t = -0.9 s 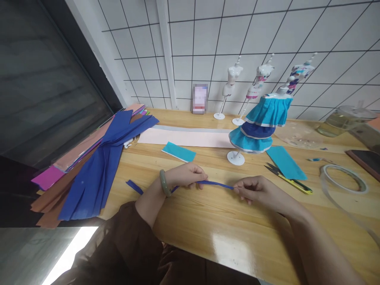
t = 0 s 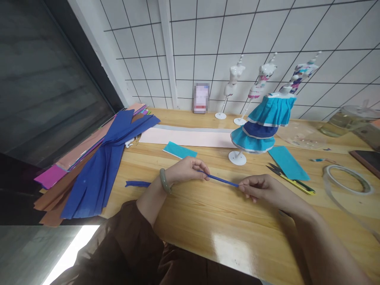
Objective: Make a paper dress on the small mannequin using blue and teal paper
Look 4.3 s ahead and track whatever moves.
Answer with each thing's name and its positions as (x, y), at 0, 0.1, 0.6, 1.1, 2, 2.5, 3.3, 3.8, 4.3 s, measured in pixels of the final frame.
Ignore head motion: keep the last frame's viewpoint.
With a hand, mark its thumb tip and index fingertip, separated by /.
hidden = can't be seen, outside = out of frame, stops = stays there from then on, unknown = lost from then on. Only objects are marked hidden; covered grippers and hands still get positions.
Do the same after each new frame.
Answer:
narrow dark blue paper strip: (201, 171) (202, 173) (204, 174) (202, 172) (210, 181) (216, 183) (206, 175) (213, 181) (213, 181)
right hand: (238, 187)/(243, 198) (238, 187)/(243, 197) (238, 187)/(242, 198) (235, 185)/(239, 196) (225, 184)/(223, 190) (224, 185)/(223, 192) (228, 187)/(222, 186) (228, 188)/(223, 192) (228, 189)/(225, 193)

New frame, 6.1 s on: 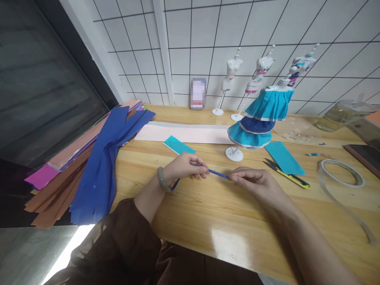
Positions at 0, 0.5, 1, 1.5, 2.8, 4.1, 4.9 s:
narrow dark blue paper strip: (202, 167) (201, 165) (201, 171) (205, 174) (202, 164) (201, 161) (204, 169)
left hand: (210, 170)/(207, 171) (210, 171)/(209, 167) (213, 179)/(214, 173) (210, 180)/(218, 174) (205, 163)/(200, 168) (201, 160)/(198, 164) (205, 168)/(204, 171)
right hand: (232, 179)/(228, 181) (228, 177)/(229, 183) (219, 181)/(221, 193) (219, 184)/(223, 195) (243, 177)/(233, 177) (256, 167)/(252, 166) (229, 175)/(224, 167)

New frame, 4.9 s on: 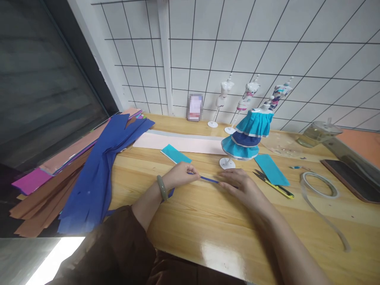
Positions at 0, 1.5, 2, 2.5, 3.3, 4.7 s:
narrow dark blue paper strip: (199, 177) (200, 182) (201, 181) (191, 175) (199, 180) (221, 133)
left hand: (201, 177)/(199, 180) (201, 182)/(199, 183) (203, 181)/(199, 183) (206, 184)/(202, 186) (203, 181)/(200, 183) (240, 109)/(234, 115)

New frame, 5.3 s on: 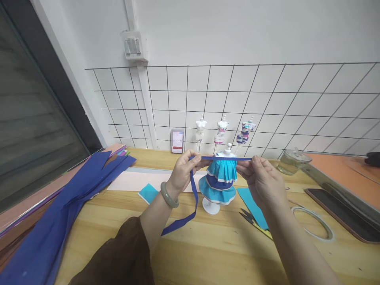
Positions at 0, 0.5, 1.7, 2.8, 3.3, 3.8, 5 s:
narrow dark blue paper strip: (192, 178) (193, 179) (200, 221) (206, 243) (206, 240) (195, 261) (193, 256)
small mannequin in tiered teal and blue paper dress: (220, 180) (220, 184) (236, 235) outside (247, 278) (237, 274) (228, 269)
left hand: (202, 156)/(199, 160) (203, 157)/(199, 160) (215, 193)/(208, 193) (251, 235)/(241, 225) (243, 221)/(238, 218) (245, 214)/(238, 212) (236, 206)/(233, 204)
right hand: (253, 156)/(248, 161) (244, 158)/(246, 167) (276, 200)/(273, 210) (247, 221)/(257, 218) (245, 212)/(245, 214) unknown

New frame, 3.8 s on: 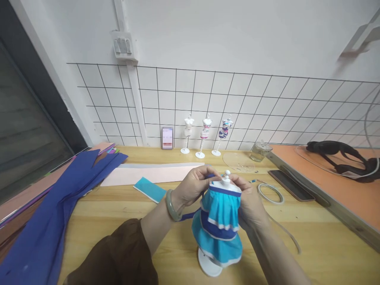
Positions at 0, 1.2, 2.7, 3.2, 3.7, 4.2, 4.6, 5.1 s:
narrow dark blue paper strip: (191, 215) (189, 214) (227, 184) (169, 195) (178, 201) (191, 240) stops
small mannequin in tiered teal and blue paper dress: (220, 222) (214, 222) (225, 218) (217, 182) (219, 188) (221, 191) (218, 192) (218, 193)
left hand: (223, 179)/(219, 181) (217, 178)/(216, 178) (227, 178)/(230, 178) (220, 172)/(224, 168) (222, 176)/(227, 171) (223, 180)/(229, 174) stops

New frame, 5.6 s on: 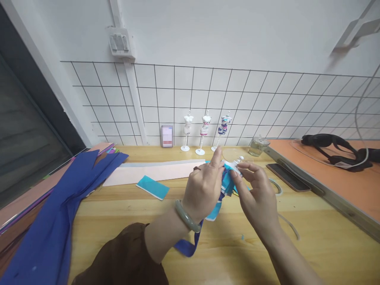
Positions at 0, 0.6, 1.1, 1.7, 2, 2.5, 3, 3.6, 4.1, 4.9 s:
narrow dark blue paper strip: (199, 230) (207, 219) (212, 217) (209, 221) (210, 223) (235, 219) (241, 218) (240, 220) (244, 219) (244, 219)
small mannequin in tiered teal and blue paper dress: (222, 188) (217, 191) (215, 195) (213, 196) stops
left hand: (222, 171)/(222, 148) (225, 169)/(223, 156) (228, 175)/(229, 161) (229, 178)/(232, 166) (230, 180)/(231, 167) (227, 179)/(227, 166) (229, 181)/(230, 168) (230, 184)/(232, 168) (229, 181)/(231, 161) (225, 169)/(232, 169)
right hand: (234, 174)/(238, 168) (234, 176)/(233, 169) (234, 180)/(229, 171) (236, 184)/(229, 178) (238, 185)/(233, 183) (250, 198)/(248, 199) (245, 184)/(238, 172) (240, 188)/(241, 192) (241, 186)/(242, 192) (238, 184)/(241, 190)

